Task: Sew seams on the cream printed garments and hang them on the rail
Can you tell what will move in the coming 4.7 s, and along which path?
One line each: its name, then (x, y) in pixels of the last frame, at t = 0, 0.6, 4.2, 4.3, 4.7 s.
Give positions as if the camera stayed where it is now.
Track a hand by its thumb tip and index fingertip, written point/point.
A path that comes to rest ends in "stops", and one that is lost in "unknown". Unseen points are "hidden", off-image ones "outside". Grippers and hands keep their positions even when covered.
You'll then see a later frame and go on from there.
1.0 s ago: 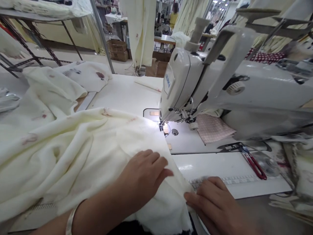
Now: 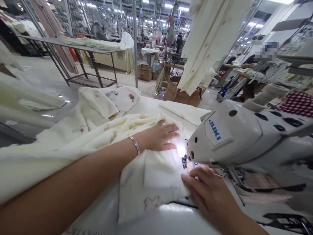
cream printed garment: (105, 142) (81, 170) (99, 182) (101, 174) (105, 180)
left hand: (176, 146)/(180, 136) (176, 176)/(171, 167) (195, 204)/(192, 176) (194, 194)/(190, 177) outside
right hand: (193, 184)/(183, 178) outside unknown

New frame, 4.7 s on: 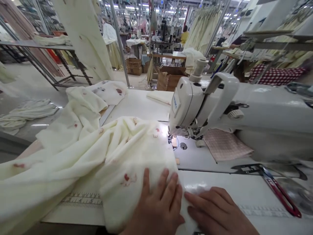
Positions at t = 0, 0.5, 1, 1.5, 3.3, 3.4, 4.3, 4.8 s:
cream printed garment: (100, 157) (98, 139) (92, 136) (69, 176) (3, 220) outside (62, 181) (71, 179)
left hand: (185, 215)/(182, 188) (164, 151)/(167, 140) (164, 141)/(164, 130) (161, 170)/(158, 164) (139, 218)/(150, 223) (134, 209)/(139, 218) (157, 148)/(157, 149) (161, 145)/(160, 147)
right hand: (199, 215)/(190, 210) (176, 158)/(172, 158) (174, 155)/(168, 153) (186, 231)/(191, 225) outside/(181, 203) outside/(186, 195) unknown

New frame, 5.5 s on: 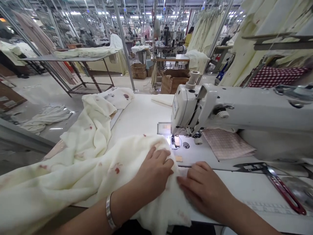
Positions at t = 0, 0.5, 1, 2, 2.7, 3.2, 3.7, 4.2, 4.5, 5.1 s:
cream printed garment: (100, 173) (105, 170) (105, 169) (105, 168) (109, 167) (111, 171) (112, 169) (103, 173) (105, 170) (101, 157)
left hand: (169, 169)/(172, 167) (171, 170)/(174, 166) (165, 150)/(172, 148) (177, 156)/(174, 148) (173, 147)/(172, 144) (178, 169)/(181, 172) (176, 169)/(182, 173) (181, 179)/(182, 167) (184, 182)/(184, 169) (172, 166)/(176, 149)
right hand: (185, 182)/(177, 180) (190, 177)/(182, 176) (183, 166)/(176, 167) (189, 179)/(180, 178) (188, 171)/(186, 175) (196, 184)/(190, 186) (200, 171)/(190, 172) (184, 149)/(181, 150) (178, 147)/(178, 149) (184, 142)/(184, 145)

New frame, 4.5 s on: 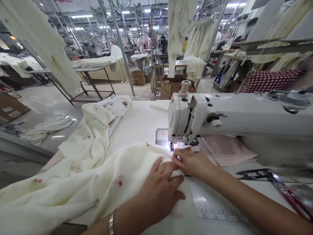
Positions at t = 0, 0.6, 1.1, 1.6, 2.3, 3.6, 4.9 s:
cream printed garment: (103, 181) (99, 168) (103, 164) (107, 167) (108, 158) (104, 154) (102, 159)
left hand: (185, 193)/(184, 178) (171, 176)/(176, 157) (171, 170)/(175, 155) (169, 164)/(173, 167) (170, 147)/(168, 150) (163, 171)/(167, 176) (168, 165)/(167, 158)
right hand: (178, 155)/(179, 157) (184, 150)/(184, 152) (184, 148)/(182, 149) (183, 160)/(176, 160) (181, 157)/(182, 157) (176, 179)/(173, 177) (178, 177)/(175, 181)

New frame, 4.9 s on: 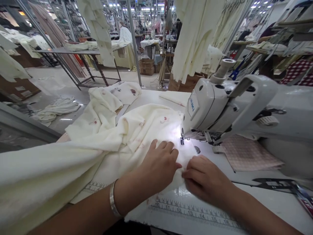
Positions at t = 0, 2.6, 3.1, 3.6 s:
cream printed garment: (108, 147) (117, 141) (121, 148) (125, 159)
left hand: (178, 161)/(176, 154) (153, 163)/(143, 155) (173, 161)/(179, 151) (131, 133)/(131, 122)
right hand: (188, 175)/(184, 179) (207, 147)/(204, 150) (190, 150)/(188, 150) unknown

